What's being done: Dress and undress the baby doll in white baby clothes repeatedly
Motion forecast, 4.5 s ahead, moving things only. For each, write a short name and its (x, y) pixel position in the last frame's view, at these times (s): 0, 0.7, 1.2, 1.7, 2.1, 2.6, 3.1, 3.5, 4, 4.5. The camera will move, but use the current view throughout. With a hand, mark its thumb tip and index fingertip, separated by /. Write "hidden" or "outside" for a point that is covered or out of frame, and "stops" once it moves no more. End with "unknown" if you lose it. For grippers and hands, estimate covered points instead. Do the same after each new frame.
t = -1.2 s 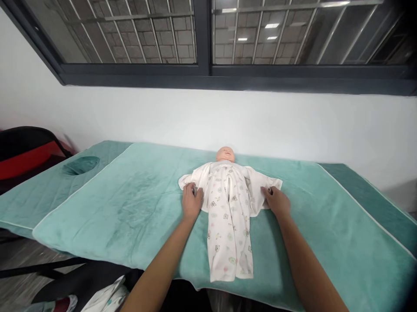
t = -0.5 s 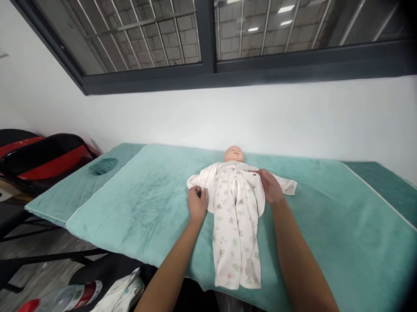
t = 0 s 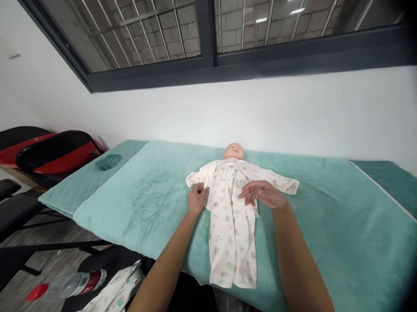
left hand: (207, 188)/(204, 186) (236, 182)/(239, 183) (226, 158)/(230, 155) (225, 156)/(229, 156) (225, 154)/(227, 156) (230, 154)/(230, 157) (232, 156)/(232, 156) (232, 160)/(232, 158) (231, 159)/(230, 155) (231, 160)/(229, 156)
right hand: (257, 189)/(244, 188) (245, 173)/(241, 166) (243, 168)/(245, 170) (229, 162)/(233, 166) (231, 151)/(230, 153) (231, 155)/(231, 155) (231, 161)/(229, 161) (236, 164)/(234, 162) stops

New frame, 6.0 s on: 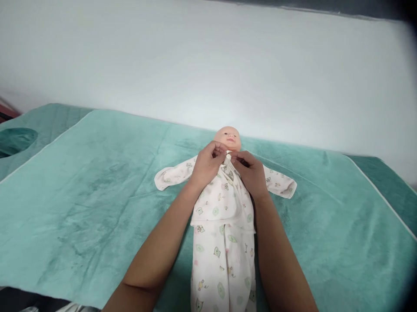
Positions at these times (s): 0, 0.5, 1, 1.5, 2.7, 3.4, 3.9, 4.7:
left hand: (227, 154)/(228, 153) (225, 150)/(227, 147) (221, 172)/(222, 174) (235, 164)/(231, 170) (235, 163)/(229, 170) (234, 163)/(234, 168) (232, 168)/(227, 173) (217, 159)/(233, 152)
right hand: (234, 160)/(229, 155) (235, 160)/(233, 153) (238, 175)/(239, 179) (238, 164)/(239, 168) (239, 169)/(236, 169) (233, 169)/(237, 164) (235, 167)/(235, 166) (244, 162)/(232, 161)

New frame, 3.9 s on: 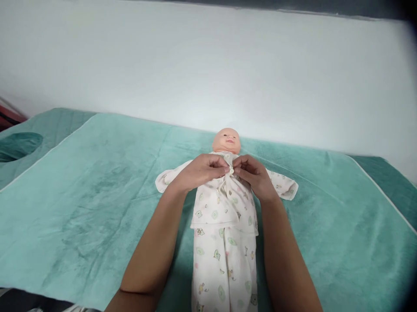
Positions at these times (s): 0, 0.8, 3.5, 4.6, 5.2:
left hand: (231, 171)/(227, 175) (217, 161)/(233, 154) (232, 179)/(229, 185) (232, 191)/(233, 191) (235, 194)/(240, 193)
right hand: (235, 169)/(235, 168) (244, 164)/(232, 163) unknown

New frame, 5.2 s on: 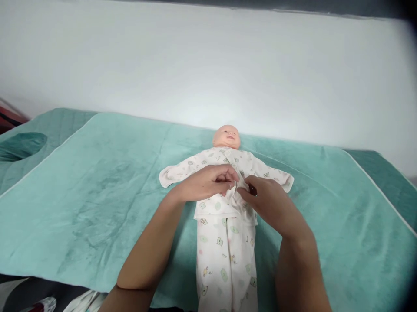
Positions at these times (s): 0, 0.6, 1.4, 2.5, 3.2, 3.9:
left hand: (234, 185)/(239, 185) (236, 182)/(237, 183) (238, 178)/(237, 179) (241, 181)/(240, 180) (239, 179)/(238, 179) (233, 181)/(238, 182)
right hand: (243, 189)/(255, 199) (256, 183)/(249, 182) (241, 177)/(247, 185) (241, 178)/(247, 188) (237, 187)/(242, 181) (236, 184)/(243, 181)

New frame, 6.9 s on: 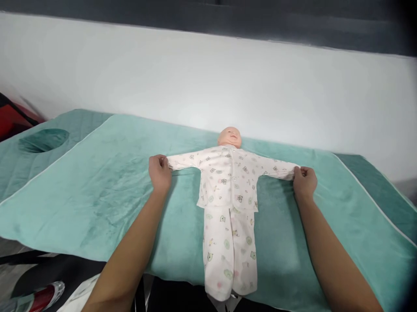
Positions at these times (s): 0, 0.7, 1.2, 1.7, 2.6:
white patterned baby shirt: (229, 177) (232, 182) (230, 179) (230, 180) (243, 190)
left hand: (165, 161)/(166, 158) (175, 172)/(179, 164) (174, 166)/(176, 164) (175, 166)/(177, 165) (222, 291)/(222, 260)
right hand: (298, 167)/(300, 169) (261, 175)/(259, 165) (236, 154)/(232, 154) (238, 158)/(233, 152) (247, 286)/(246, 281)

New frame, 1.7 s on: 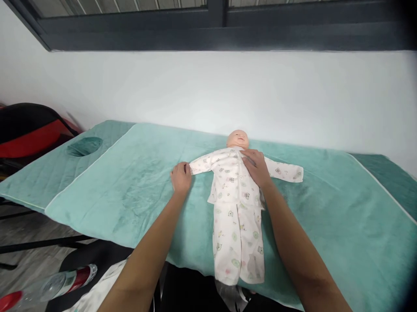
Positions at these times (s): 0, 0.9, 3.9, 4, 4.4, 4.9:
white patterned baby shirt: (236, 177) (246, 183) stops
white baby onesie with teal print: (101, 290) (101, 290) hidden (129, 211) (241, 182) (335, 205)
left hand: (187, 166)/(188, 165) (230, 278)/(230, 250) unknown
right hand: (244, 158)/(239, 152) (253, 275)/(252, 271) (271, 189)/(268, 184) (260, 194)/(260, 181) (238, 193)/(249, 163) (323, 200)/(334, 181)

